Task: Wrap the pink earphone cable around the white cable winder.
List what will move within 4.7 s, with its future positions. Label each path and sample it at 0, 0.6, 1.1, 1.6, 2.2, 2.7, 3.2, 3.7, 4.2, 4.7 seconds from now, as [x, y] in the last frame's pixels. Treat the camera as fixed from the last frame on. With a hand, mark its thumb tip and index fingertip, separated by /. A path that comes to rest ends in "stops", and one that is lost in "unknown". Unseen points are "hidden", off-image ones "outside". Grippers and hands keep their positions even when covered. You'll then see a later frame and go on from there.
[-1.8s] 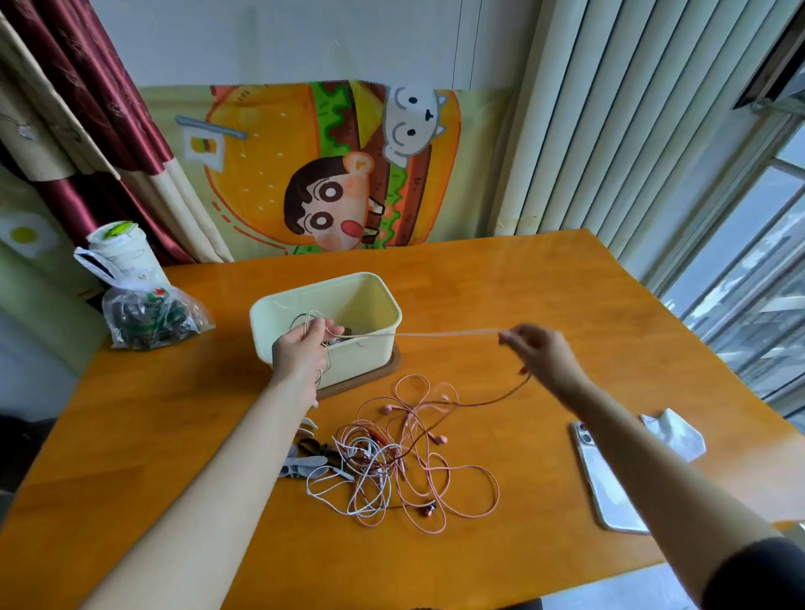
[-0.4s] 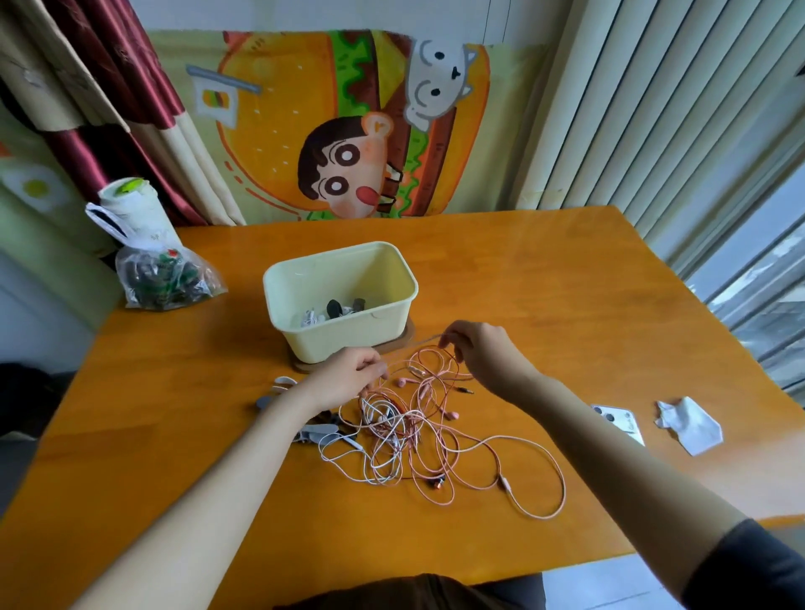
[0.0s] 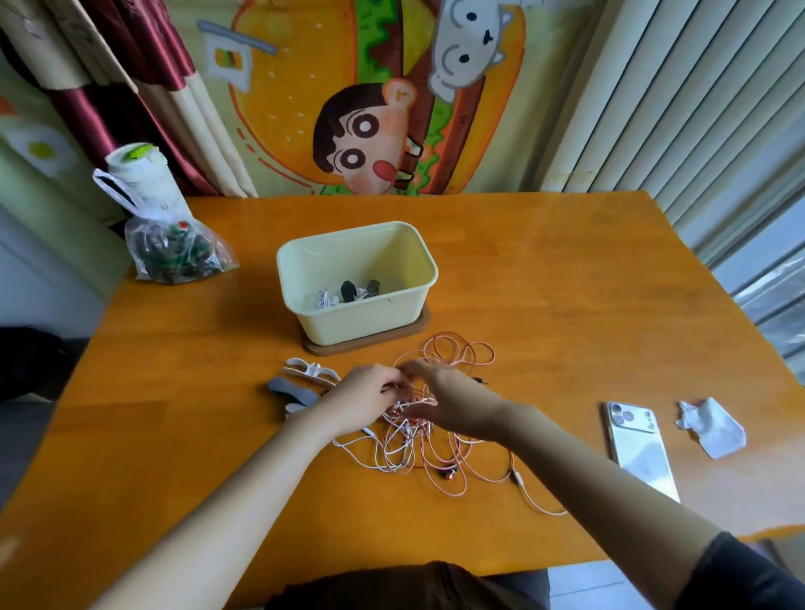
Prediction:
pink earphone cable: [421, 402] [397, 381] [397, 381] [397, 386] [377, 325] [396, 339] [402, 339] [391, 332] [398, 335] [397, 343]
white cable winder: [311, 371] [318, 368] [318, 392] [334, 416] [382, 354] [397, 344] [402, 337] [398, 335] stops
left hand: [401, 386]/[415, 391] [308, 380]/[312, 356] [317, 387]/[315, 386] [333, 428]/[319, 413] [405, 378]/[398, 387] [411, 360]/[416, 372] [417, 362]/[419, 351] [406, 330]/[409, 337] [386, 326]/[398, 317] [385, 334]/[399, 329]
right hand: [403, 409]/[395, 367] [393, 371]/[401, 387] [397, 366]/[394, 379] [404, 374]/[402, 385] [384, 330]/[384, 343] [407, 343]/[410, 350] [415, 332]/[415, 331] [412, 331]/[411, 328] [400, 331]/[404, 311] [404, 333]/[400, 334]

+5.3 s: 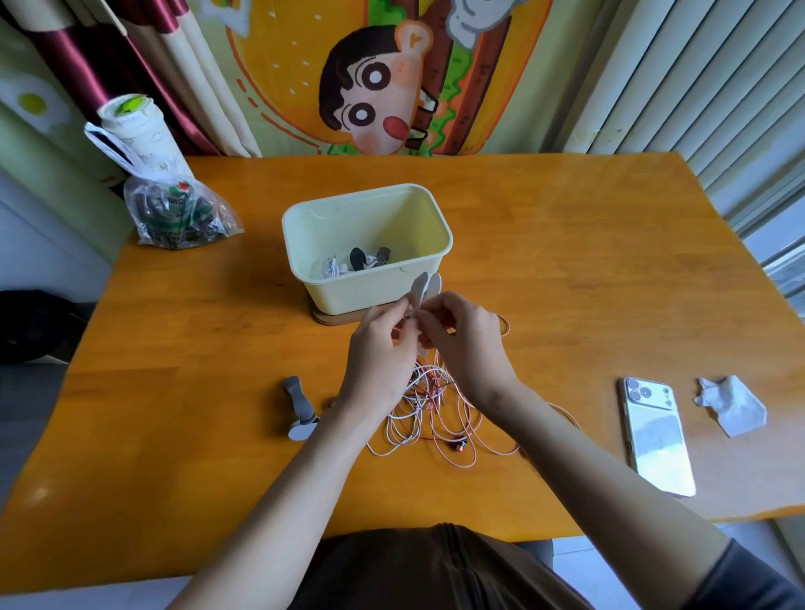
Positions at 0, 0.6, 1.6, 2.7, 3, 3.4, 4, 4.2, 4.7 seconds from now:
pink earphone cable: [415, 317] [416, 326] [404, 305] [446, 300] [424, 293] [410, 306] [457, 287] [438, 283] [416, 322]
white cable winder: [419, 306] [420, 323] [399, 288] [446, 298] [418, 280] [393, 277] [456, 294] [436, 270] [419, 300]
left hand: [409, 311]/[415, 286] [424, 330]/[434, 313] [396, 299]/[401, 272] [443, 313]/[458, 279] [419, 291]/[426, 263] [389, 288]/[381, 260] [466, 310]/[467, 273] [436, 287]/[450, 257] [408, 312]/[405, 279]
right hand: [419, 312]/[416, 314] [425, 325]/[425, 327] [422, 323]/[420, 340] [463, 293]/[465, 319] [449, 304]/[446, 333] [438, 322]/[429, 344] [480, 278]/[474, 299] [457, 295]/[453, 333] [444, 326]/[434, 347]

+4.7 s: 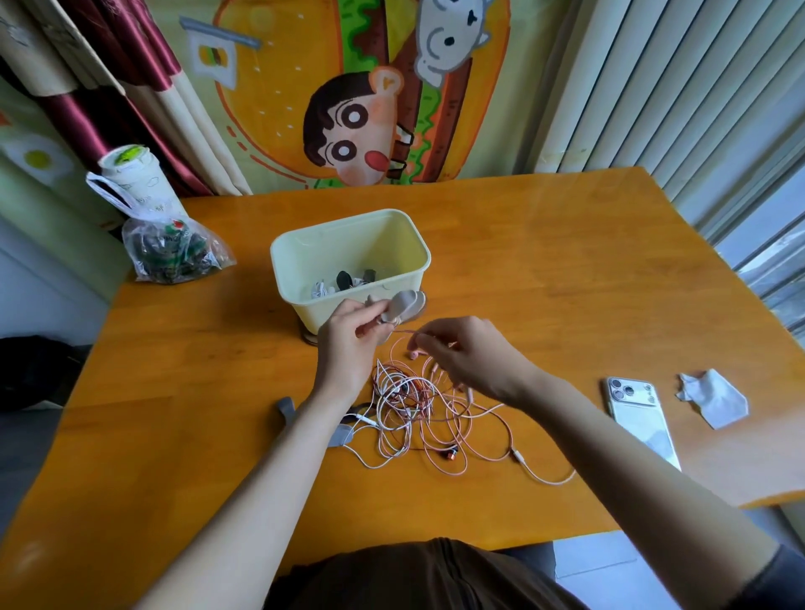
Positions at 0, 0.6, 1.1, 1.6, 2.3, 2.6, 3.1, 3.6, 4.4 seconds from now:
pink earphone cable: [395, 331] [440, 316] [405, 301] [401, 341] [442, 308] [415, 299] [399, 297] [414, 335] [424, 311]
white cable winder: [398, 312] [435, 326] [399, 287] [399, 321] [434, 320] [411, 292] [398, 293] [404, 322] [423, 304]
left hand: [388, 323]/[383, 293] [431, 334]/[446, 300] [398, 298]/[405, 269] [387, 333]/[387, 304] [431, 332]/[443, 302] [409, 308]/[420, 279] [400, 303]/[401, 280] [396, 334]/[389, 303] [423, 320]/[431, 289]
right hand: [419, 332]/[411, 352] [450, 296]/[457, 311] [423, 326]/[422, 338] [421, 338]/[413, 337] [454, 296]/[453, 305] [435, 307]/[425, 317] [424, 332]/[420, 346] [432, 332]/[434, 337] [445, 321]/[437, 336]

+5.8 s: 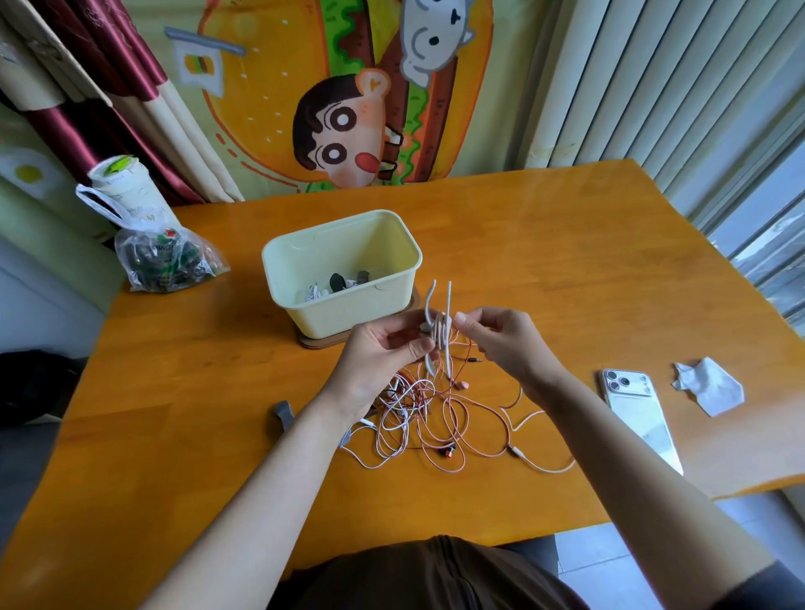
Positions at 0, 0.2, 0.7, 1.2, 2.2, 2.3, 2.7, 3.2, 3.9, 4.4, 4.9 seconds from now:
pink earphone cable: [440, 331] [428, 314] [412, 337] [451, 337] [411, 308] [405, 308] [416, 346] [443, 342] [404, 305] [426, 350] [425, 315]
white cable winder: [439, 330] [428, 312] [410, 317] [436, 345] [411, 304] [404, 305] [417, 338] [429, 349] [403, 302] [409, 360] [426, 313]
left hand: [436, 344]/[444, 316] [425, 328]/[431, 299] [407, 327]/[404, 299] [426, 348]/[430, 317] [406, 314]/[412, 290] [400, 312]/[405, 288] [402, 348]/[407, 320] [413, 359]/[424, 332] [401, 310]/[406, 286] [387, 369]/[396, 342] [428, 326]/[431, 299]
right hand: [450, 313]/[457, 333] [445, 332]/[444, 348] [422, 363]/[417, 380] [464, 311]/[467, 316] [428, 345]/[418, 364] [422, 350]/[409, 366] [417, 357]/[409, 367] [453, 321]/[455, 319] [422, 348]/[410, 352] [440, 331]/[435, 340] [439, 330]/[437, 351]

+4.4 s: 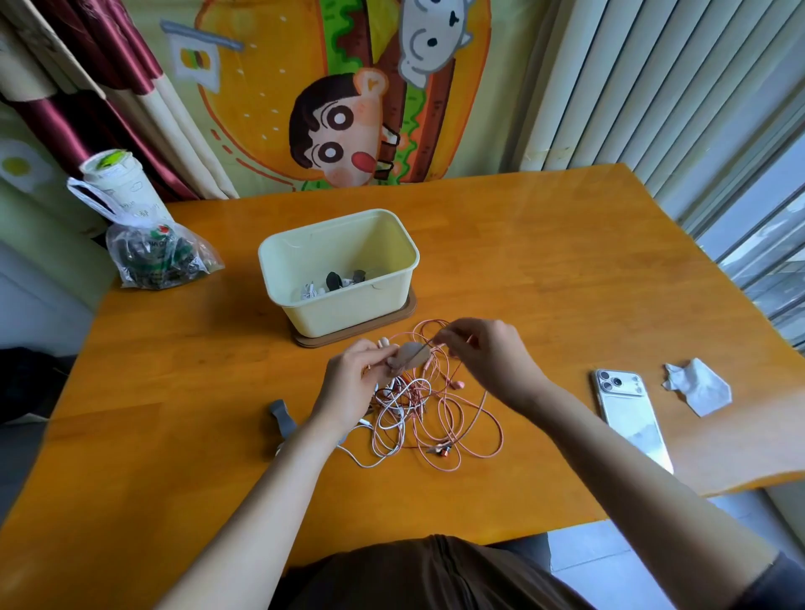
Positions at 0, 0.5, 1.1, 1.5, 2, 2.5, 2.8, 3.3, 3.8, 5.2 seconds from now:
pink earphone cable: [424, 348] [424, 314] [401, 342] [442, 339] [417, 305] [424, 335] [433, 334] [438, 346] [430, 324] [448, 331]
white cable winder: [406, 358] [426, 311] [403, 324] [431, 346] [419, 300] [428, 326] [433, 349] [432, 356] [417, 334] [435, 334]
left hand: [384, 367]/[394, 341] [427, 324]/[431, 297] [384, 333]/[391, 309] [413, 354]/[423, 327] [418, 313]/[422, 284] [408, 337]/[413, 310] [430, 349]/[443, 329] [436, 357]/[444, 326] [421, 327]/[424, 317] [431, 335]/[446, 313]
right hand: [439, 330]/[433, 339] [438, 329]/[435, 350] [405, 360]/[400, 371] [452, 318]/[450, 322] [440, 337]/[427, 354] [434, 345]/[423, 353] [447, 324]/[445, 325] [451, 329]/[451, 332] [439, 319]/[441, 329] [446, 320]/[458, 319]

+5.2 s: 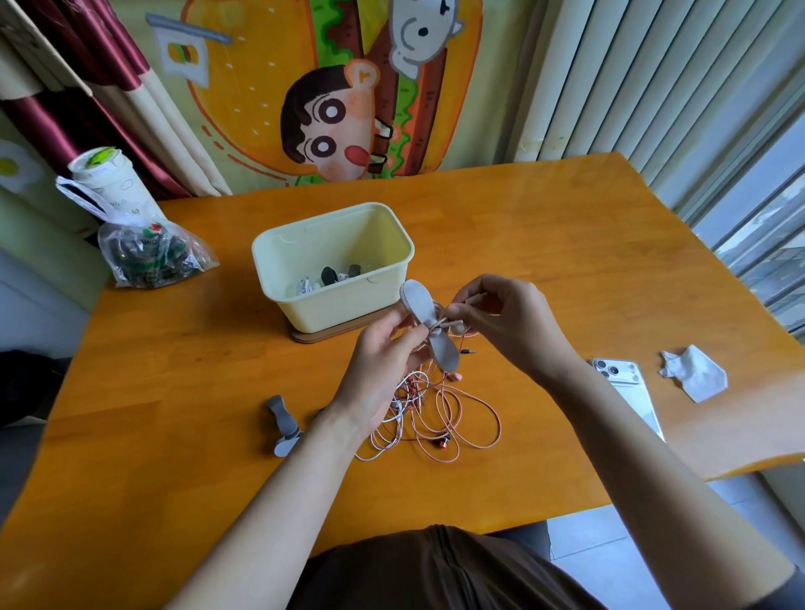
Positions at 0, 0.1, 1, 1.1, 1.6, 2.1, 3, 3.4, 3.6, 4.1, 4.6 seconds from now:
pink earphone cable: [443, 322] [439, 331] [425, 308] [423, 306] [434, 304] [423, 307] [426, 300] [415, 305] [401, 305] [418, 304] [410, 294]
white cable winder: [430, 326] [428, 331] [415, 307] [413, 303] [422, 303] [411, 308] [418, 298] [407, 304] [400, 304] [406, 293] [396, 289]
left hand: [426, 326]/[440, 305] [424, 327]/[442, 310] [399, 297]/[403, 277] [399, 293]/[403, 271] [410, 298]/[415, 270] [407, 312]/[409, 276] [402, 286]/[417, 284] [397, 298]/[403, 298] [397, 311]/[395, 296] [392, 289]/[395, 294] [383, 287]/[381, 291]
right hand: [440, 311]/[452, 310] [436, 320]/[449, 317] [432, 308]/[436, 305] [434, 305]/[440, 307] [435, 311]/[434, 294] [430, 314]/[433, 291] [421, 304]/[425, 288] [420, 304]/[420, 294] [412, 310]/[413, 293] [412, 305]/[423, 285] [418, 297]/[415, 288]

